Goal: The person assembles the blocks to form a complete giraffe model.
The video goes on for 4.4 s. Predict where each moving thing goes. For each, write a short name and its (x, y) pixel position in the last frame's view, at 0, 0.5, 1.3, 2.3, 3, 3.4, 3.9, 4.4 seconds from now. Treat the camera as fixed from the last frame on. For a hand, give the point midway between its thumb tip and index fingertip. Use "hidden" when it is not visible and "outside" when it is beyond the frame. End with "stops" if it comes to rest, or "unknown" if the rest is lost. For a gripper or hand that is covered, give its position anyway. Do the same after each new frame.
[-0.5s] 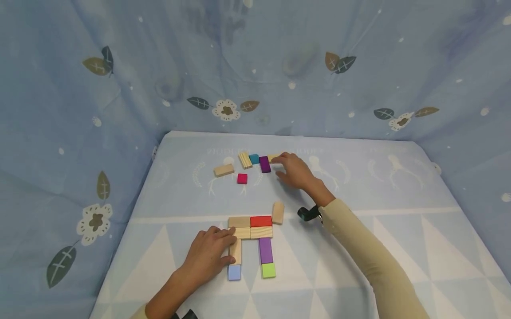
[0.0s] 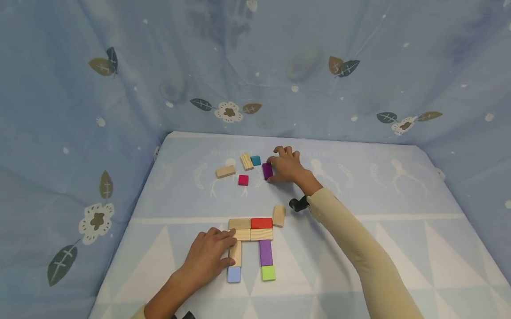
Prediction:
dark purple block: (267, 171) (276, 187) (278, 195) stops
yellowish wooden block: (278, 162) (278, 162) (278, 162) (278, 161) (276, 174) (276, 177) stops
right hand: (265, 172) (274, 182) (277, 191) (279, 160) (275, 171) (275, 175) stops

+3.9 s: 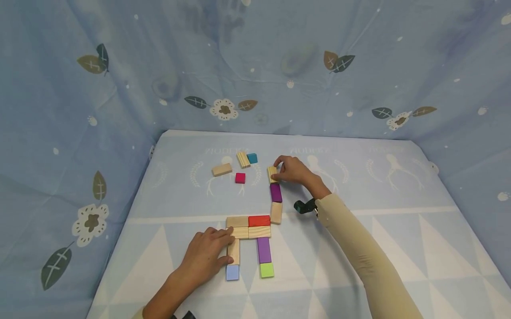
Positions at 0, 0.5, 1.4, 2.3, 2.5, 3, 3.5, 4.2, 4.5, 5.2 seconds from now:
striped wooden block: (243, 159) (243, 159) (243, 160) (269, 156) (269, 156) stops
crimson square block: (240, 177) (240, 177) (240, 177) (240, 177) (240, 177) (240, 177) (240, 177) (240, 177) (240, 178) (266, 145)
right hand: (271, 173) (271, 173) (238, 162) (265, 157) (265, 155) (266, 156) (265, 157) (253, 158) (238, 178) (263, 147)

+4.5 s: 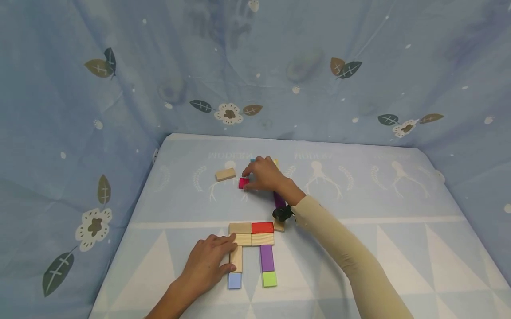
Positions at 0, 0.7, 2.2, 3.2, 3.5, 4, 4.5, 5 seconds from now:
crimson square block: (244, 183) (271, 150) (271, 155) hidden hidden (272, 155) stops
teal triangular block: (253, 160) (253, 160) (253, 160) (255, 159) (258, 150) (282, 147) (284, 155) (282, 155)
right hand: (241, 182) (267, 152) (268, 154) (249, 161) (255, 151) (281, 147) (286, 155) (285, 157)

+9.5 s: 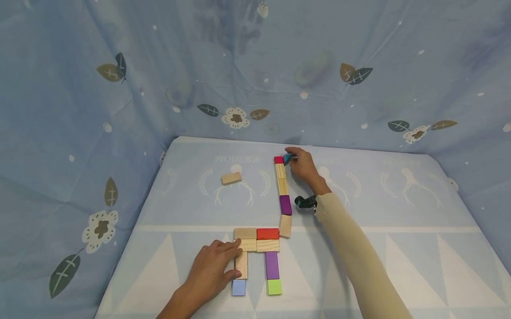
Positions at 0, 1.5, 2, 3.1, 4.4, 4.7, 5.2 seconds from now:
left hand: (239, 265) (239, 264) (240, 265) (239, 265) (240, 236) (233, 185) (229, 183)
right hand: (288, 155) (268, 268) (268, 274) stops

